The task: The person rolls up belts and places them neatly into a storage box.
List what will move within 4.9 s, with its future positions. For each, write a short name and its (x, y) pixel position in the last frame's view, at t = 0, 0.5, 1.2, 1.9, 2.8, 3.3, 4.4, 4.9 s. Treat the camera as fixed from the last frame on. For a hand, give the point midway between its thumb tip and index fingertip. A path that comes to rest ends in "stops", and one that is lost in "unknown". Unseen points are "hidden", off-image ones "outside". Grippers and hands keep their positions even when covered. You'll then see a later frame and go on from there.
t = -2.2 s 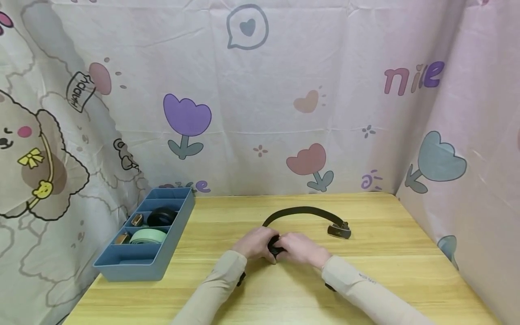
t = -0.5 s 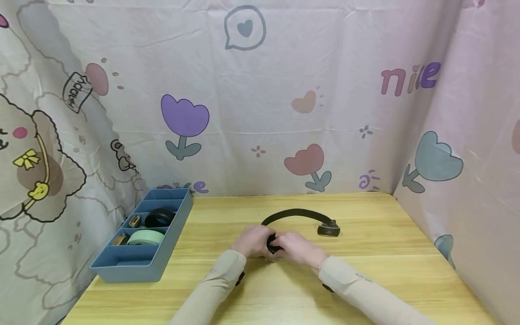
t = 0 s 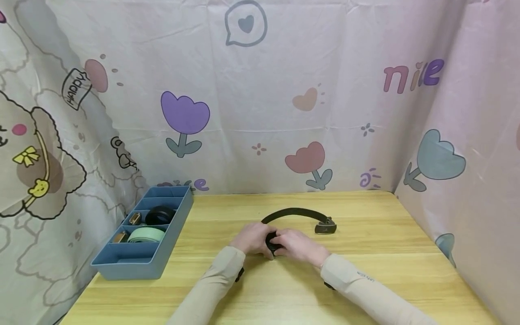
right hand: (267, 253) (267, 253) (296, 231) (322, 227) (272, 250) (270, 249) stops

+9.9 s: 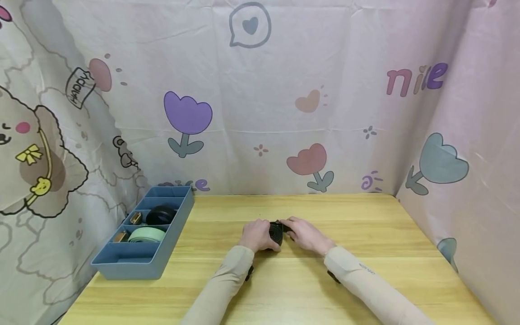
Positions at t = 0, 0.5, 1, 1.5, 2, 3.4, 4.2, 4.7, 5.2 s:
black belt with metal buckle: (276, 233) (277, 232) (279, 233) (278, 241) (280, 239) (280, 234) (276, 235) (260, 237) (223, 234)
left hand: (269, 243) (271, 242) (273, 243) (275, 243) (274, 245) (271, 240) (269, 242) (251, 244) (215, 240)
right hand: (278, 229) (274, 237) (272, 243) (275, 250) (279, 236) (277, 237) (271, 243) (272, 232) (307, 219)

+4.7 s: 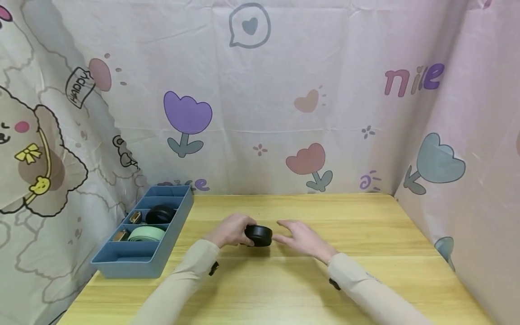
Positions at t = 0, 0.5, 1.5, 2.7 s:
black belt with metal buckle: (258, 236) (222, 232) (145, 233) hidden
left hand: (250, 242) (214, 239) (133, 238) unknown
right hand: (270, 231) (306, 218) (314, 220) (312, 228)

